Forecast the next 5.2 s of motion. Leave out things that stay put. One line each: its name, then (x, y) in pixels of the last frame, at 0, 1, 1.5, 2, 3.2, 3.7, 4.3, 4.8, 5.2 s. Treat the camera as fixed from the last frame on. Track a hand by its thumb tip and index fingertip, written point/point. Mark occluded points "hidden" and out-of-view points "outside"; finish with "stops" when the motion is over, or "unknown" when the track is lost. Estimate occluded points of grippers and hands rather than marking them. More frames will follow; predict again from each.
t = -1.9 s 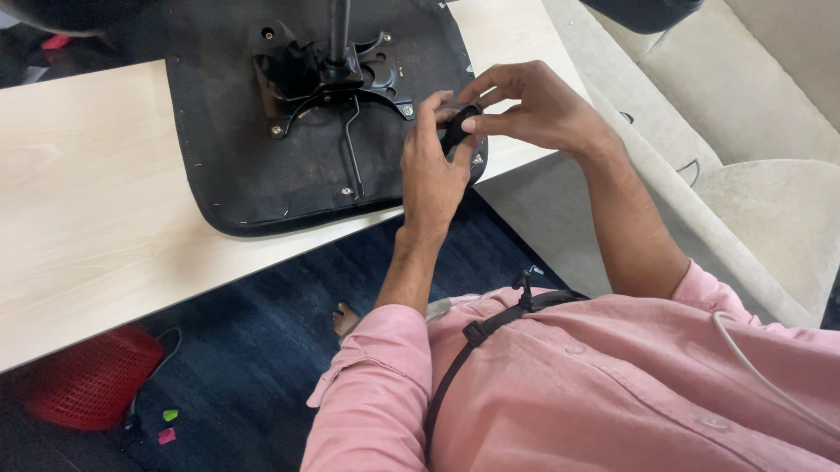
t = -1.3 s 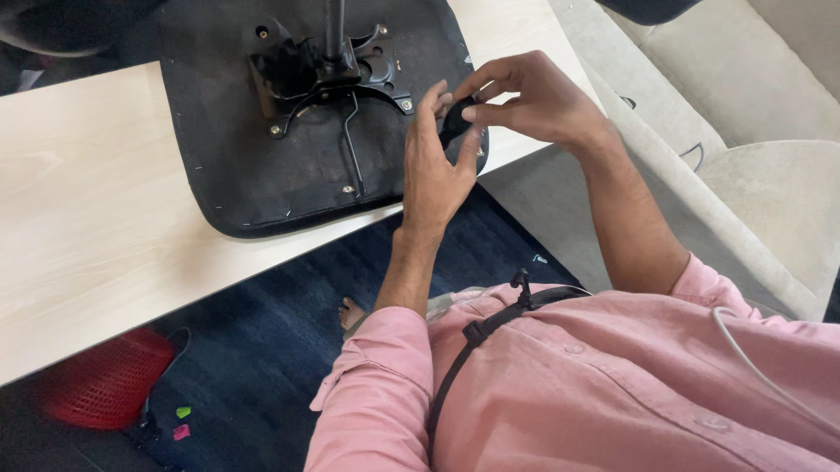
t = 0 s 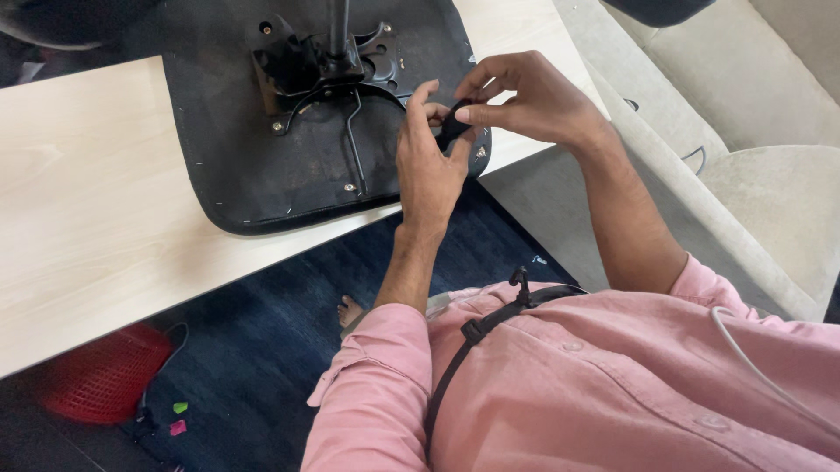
left hand: (476, 134)/(435, 84) (483, 136)/(437, 83) (476, 129)/(438, 82) (481, 123)/(447, 80) (478, 138)/(442, 84) (476, 140)/(437, 89) (482, 134)/(442, 84) (482, 140)/(444, 101) (480, 137)/(444, 95)

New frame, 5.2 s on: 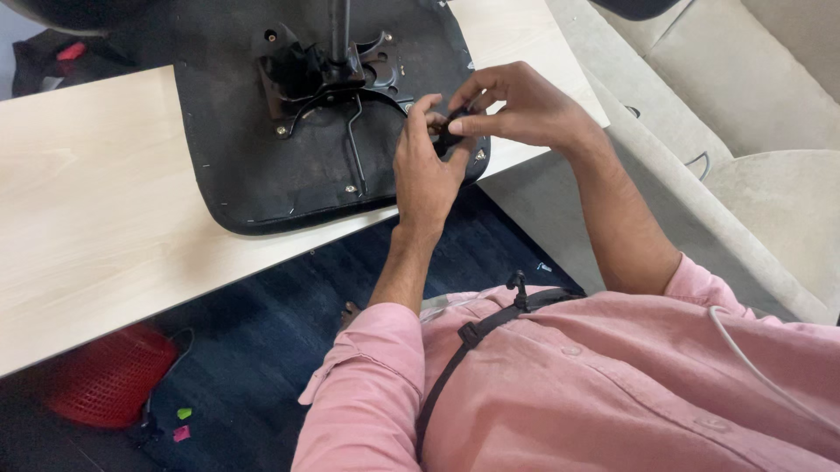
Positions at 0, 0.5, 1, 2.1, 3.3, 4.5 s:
right hand: (457, 132)/(456, 108) (458, 120)/(451, 100) (461, 122)/(448, 103) (475, 113)/(460, 99) (467, 117)/(456, 105) (469, 119)/(467, 110)

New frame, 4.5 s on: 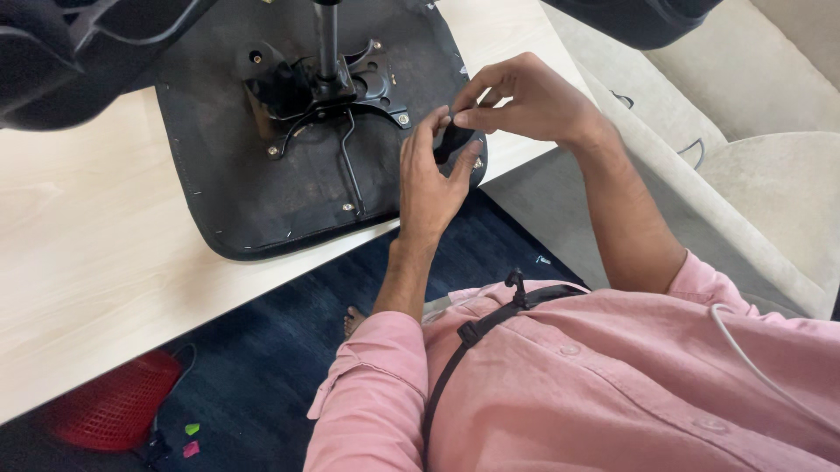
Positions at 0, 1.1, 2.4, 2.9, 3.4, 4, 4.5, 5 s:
left hand: (477, 147)/(442, 113) (473, 139)/(451, 113) (473, 147)/(450, 122) (480, 152)/(445, 122) (475, 149)/(450, 129) (468, 140)/(449, 115) (481, 149)/(442, 123) (472, 147)/(454, 121)

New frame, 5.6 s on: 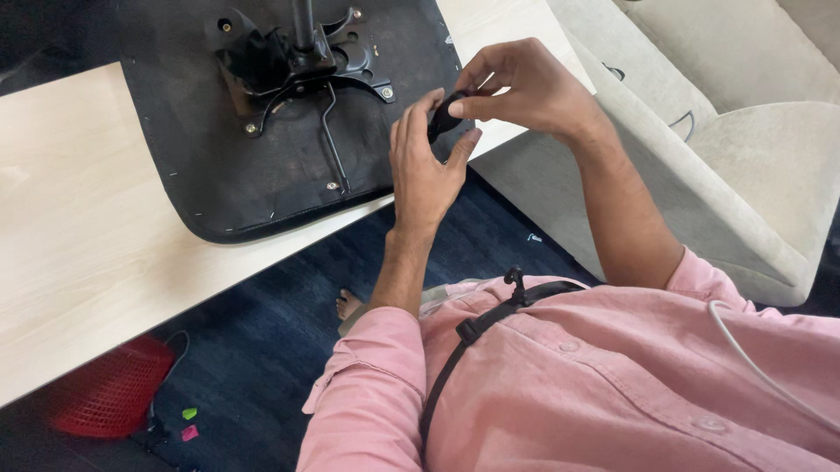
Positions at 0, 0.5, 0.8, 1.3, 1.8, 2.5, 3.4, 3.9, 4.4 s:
left hand: (477, 135)/(439, 99) (462, 130)/(431, 97) (465, 131)/(436, 108) (452, 122)/(435, 93) (456, 135)/(446, 117) (453, 129)/(440, 102) (469, 127)/(444, 104) stops
right hand: (462, 113)/(466, 95) (455, 116)/(449, 86) (458, 111)/(458, 91) (461, 121)/(443, 92) (458, 108)/(456, 93) (455, 116)/(450, 92) (458, 110)/(456, 84) (459, 114)/(446, 91) (458, 115)/(458, 92)

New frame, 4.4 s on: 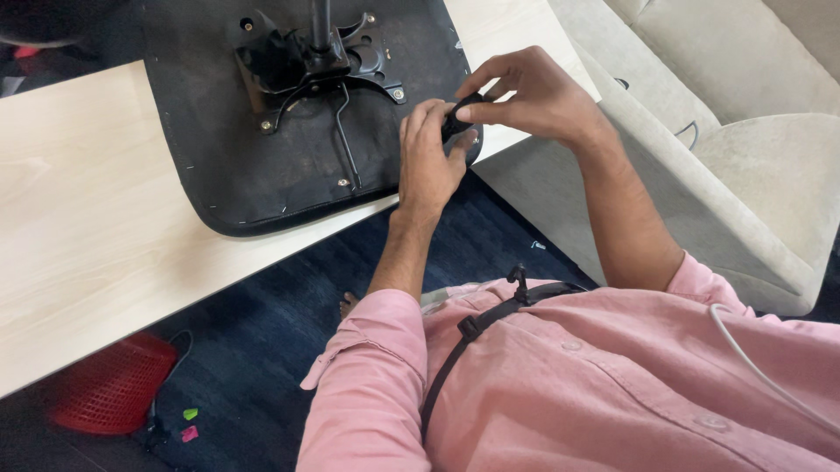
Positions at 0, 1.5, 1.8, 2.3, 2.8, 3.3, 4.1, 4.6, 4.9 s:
left hand: (473, 133)/(455, 103) (485, 132)/(451, 94) (477, 126)/(447, 83) (481, 135)/(440, 83) (477, 133)/(445, 86) (477, 133)/(448, 82) (477, 142)/(449, 87) (479, 146)/(454, 127) (475, 142)/(460, 117)

